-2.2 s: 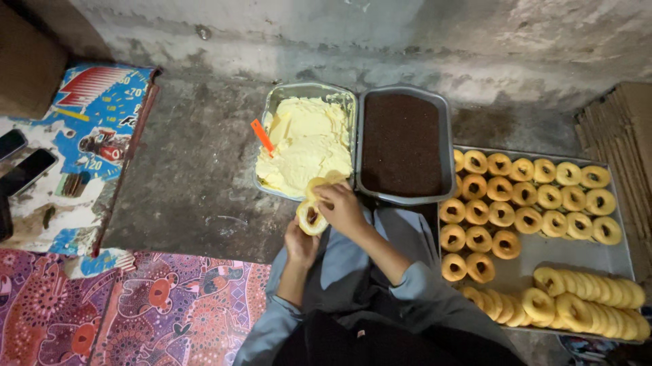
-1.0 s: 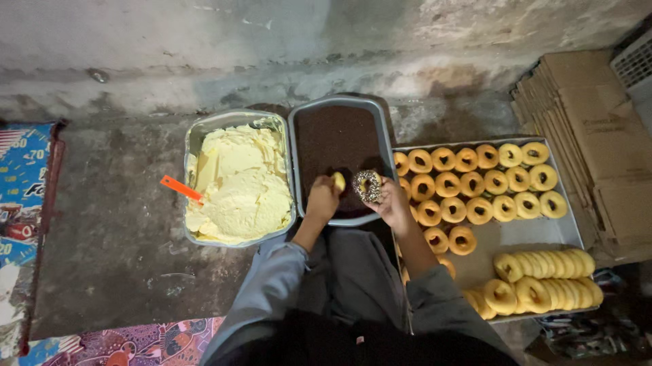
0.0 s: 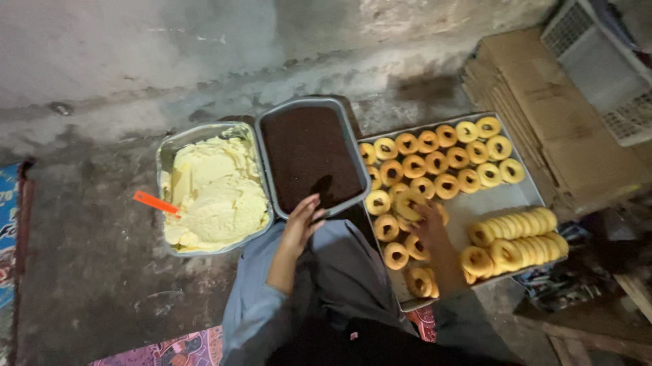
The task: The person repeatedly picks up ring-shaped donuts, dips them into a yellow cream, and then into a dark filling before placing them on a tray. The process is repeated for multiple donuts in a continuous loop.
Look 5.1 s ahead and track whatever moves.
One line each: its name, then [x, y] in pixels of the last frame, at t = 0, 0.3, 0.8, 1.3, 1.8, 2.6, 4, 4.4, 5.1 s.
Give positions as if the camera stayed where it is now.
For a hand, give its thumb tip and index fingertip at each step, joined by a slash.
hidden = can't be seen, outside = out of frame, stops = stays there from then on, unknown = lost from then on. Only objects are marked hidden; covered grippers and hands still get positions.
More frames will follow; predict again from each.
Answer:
golden ring donut: [410, 204] [458, 231] [454, 233] [445, 234] [441, 235] stops
golden ring donut: [476, 261] [476, 261] hidden hidden hidden hidden [259, 280] [198, 234] [197, 261]
golden ring donut: hidden hidden hidden hidden hidden hidden [251, 289] [209, 280] [209, 276]
left hand: [312, 205]/[316, 196] [291, 240]/[302, 231] [290, 239]/[299, 230] [291, 237]/[299, 229] [292, 237]/[299, 229] [291, 236]/[298, 227] [233, 281]/[235, 269] [181, 286]/[200, 270] [189, 278]/[203, 260]
right hand: [418, 205]/[419, 197] [458, 227]/[460, 217] [458, 232]/[453, 219] [450, 232]/[446, 223] [440, 231]/[440, 220] [479, 224]/[490, 216] [256, 285]/[261, 275] [207, 239]/[194, 235] [212, 267]/[199, 263]

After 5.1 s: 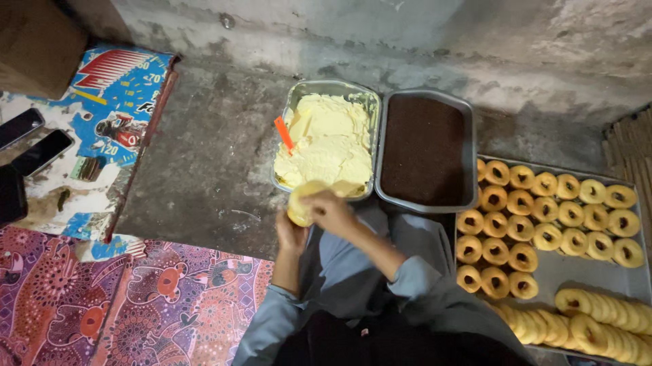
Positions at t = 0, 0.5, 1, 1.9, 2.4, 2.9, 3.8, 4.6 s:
golden ring donut: [307, 196] [312, 193] [341, 196] [453, 182] [439, 163] [484, 191] [552, 258] [550, 261]
golden ring donut: [298, 215] [300, 211] [315, 206] [417, 185] [414, 178] hidden hidden hidden
left hand: [283, 208]/[298, 198] [283, 208]/[298, 197] [299, 206]/[312, 196] [414, 188]/[415, 180] [407, 173]/[417, 167] [432, 178]/[427, 170] [374, 207]/[384, 206] [377, 209]/[390, 208]
right hand: [315, 208]/[307, 199] [318, 207]/[311, 196] [341, 213]/[334, 203] [469, 185]/[465, 177] [439, 176]/[442, 164] [501, 194]/[493, 191] [555, 267]/[558, 268] [429, 128]/[439, 119]

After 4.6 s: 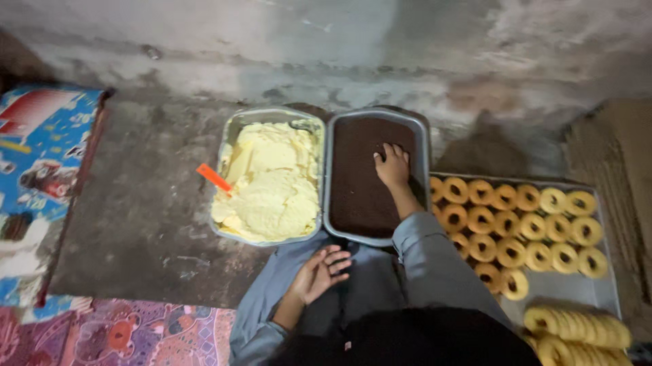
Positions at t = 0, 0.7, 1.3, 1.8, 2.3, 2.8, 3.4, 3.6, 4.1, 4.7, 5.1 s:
golden ring donut: [553, 353] [553, 353] [553, 353] [553, 353] [553, 353] [527, 329] [491, 296] [477, 284] [318, 282] [254, 238] [231, 247]
golden ring donut: hidden hidden hidden hidden hidden hidden hidden hidden [308, 292] [240, 266] [229, 259]
left hand: [323, 253]/[337, 249] [322, 250]/[335, 248] [322, 250]/[336, 248] [322, 252]/[337, 249] [319, 252]/[333, 249] [321, 250]/[334, 246] [325, 251]/[336, 248] [360, 272]/[379, 271] [293, 273]/[319, 261] [217, 267]/[239, 253] [214, 257]/[230, 243]
right hand: [377, 153]/[387, 142] [359, 151]/[361, 141] [392, 177]/[390, 168] [393, 209]/[393, 200] [393, 265]/[398, 253] [539, 313]/[583, 321] [547, 300]/[586, 310] [456, 282]/[488, 274] [318, 284]/[332, 257] [246, 255]/[245, 239] [231, 264]/[222, 253]

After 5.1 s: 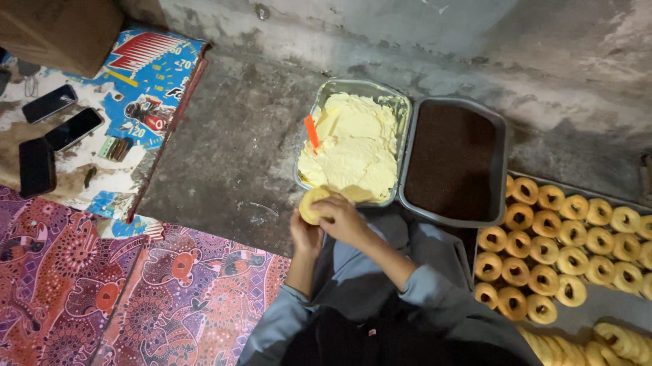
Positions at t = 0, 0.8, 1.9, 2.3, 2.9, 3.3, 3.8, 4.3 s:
golden ring donut: [319, 201] [330, 209] [376, 206] [400, 206] [471, 184] [480, 184] [466, 175] [631, 282]
golden ring donut: [308, 213] [320, 218] [352, 219] [374, 213] [448, 171] [438, 174] [453, 185] hidden
left hand: [295, 209]/[310, 199] [313, 216]/[325, 202] [341, 217]/[353, 205] [364, 210]/[376, 202] [447, 180]/[443, 170] [424, 170]/[437, 168] [443, 173]/[452, 176] [447, 186]/[438, 168]
right hand: [321, 216]/[316, 204] [335, 225]/[329, 212] [366, 225]/[365, 210] [396, 224]/[395, 211] [485, 185]/[479, 181] [482, 188]/[483, 177] [482, 182]/[482, 175] [645, 290]/[638, 282]

